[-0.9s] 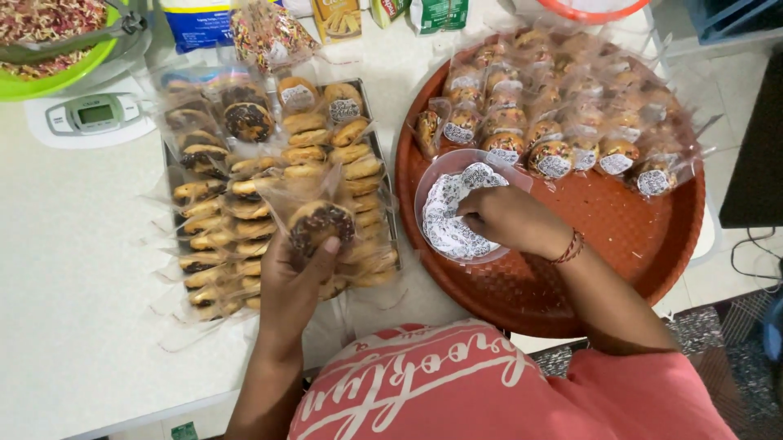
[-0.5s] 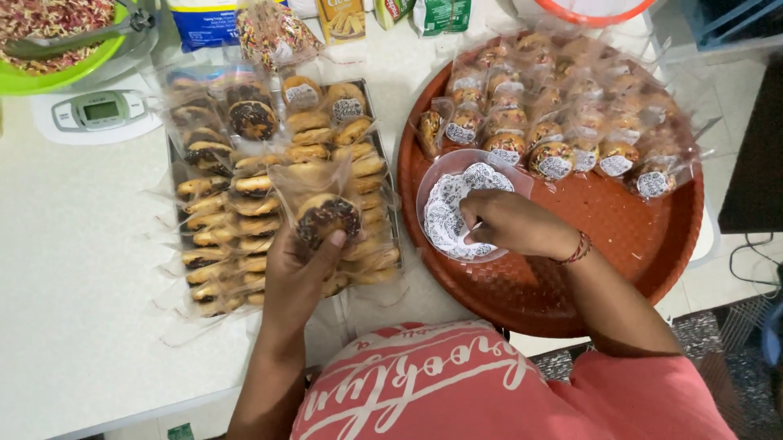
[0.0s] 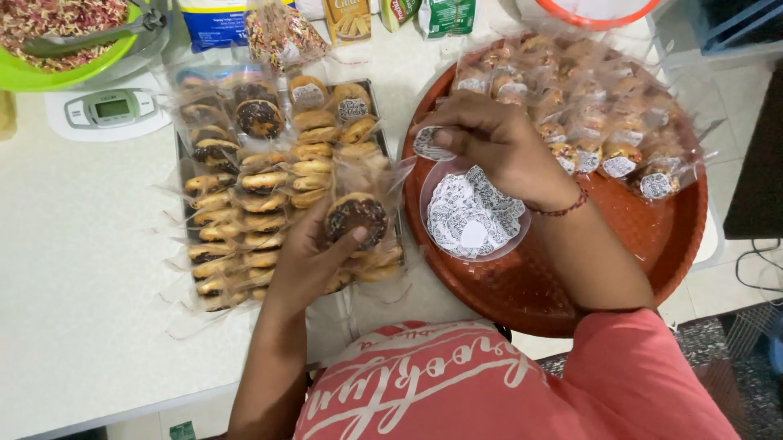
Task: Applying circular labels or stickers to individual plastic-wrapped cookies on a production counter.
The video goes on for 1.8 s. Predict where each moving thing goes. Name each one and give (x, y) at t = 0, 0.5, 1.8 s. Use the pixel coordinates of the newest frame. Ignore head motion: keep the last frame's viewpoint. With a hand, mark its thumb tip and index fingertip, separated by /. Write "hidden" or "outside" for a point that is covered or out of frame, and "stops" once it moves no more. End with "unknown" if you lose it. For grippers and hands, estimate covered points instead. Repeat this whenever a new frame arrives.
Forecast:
round black-and-white label: (434, 143) (383, 195) (370, 192)
left hand: (356, 233)/(349, 187) (367, 235)/(363, 196) (361, 231)/(366, 205)
right hand: (438, 133)/(420, 129) (391, 187)/(379, 176) (388, 181)/(374, 175)

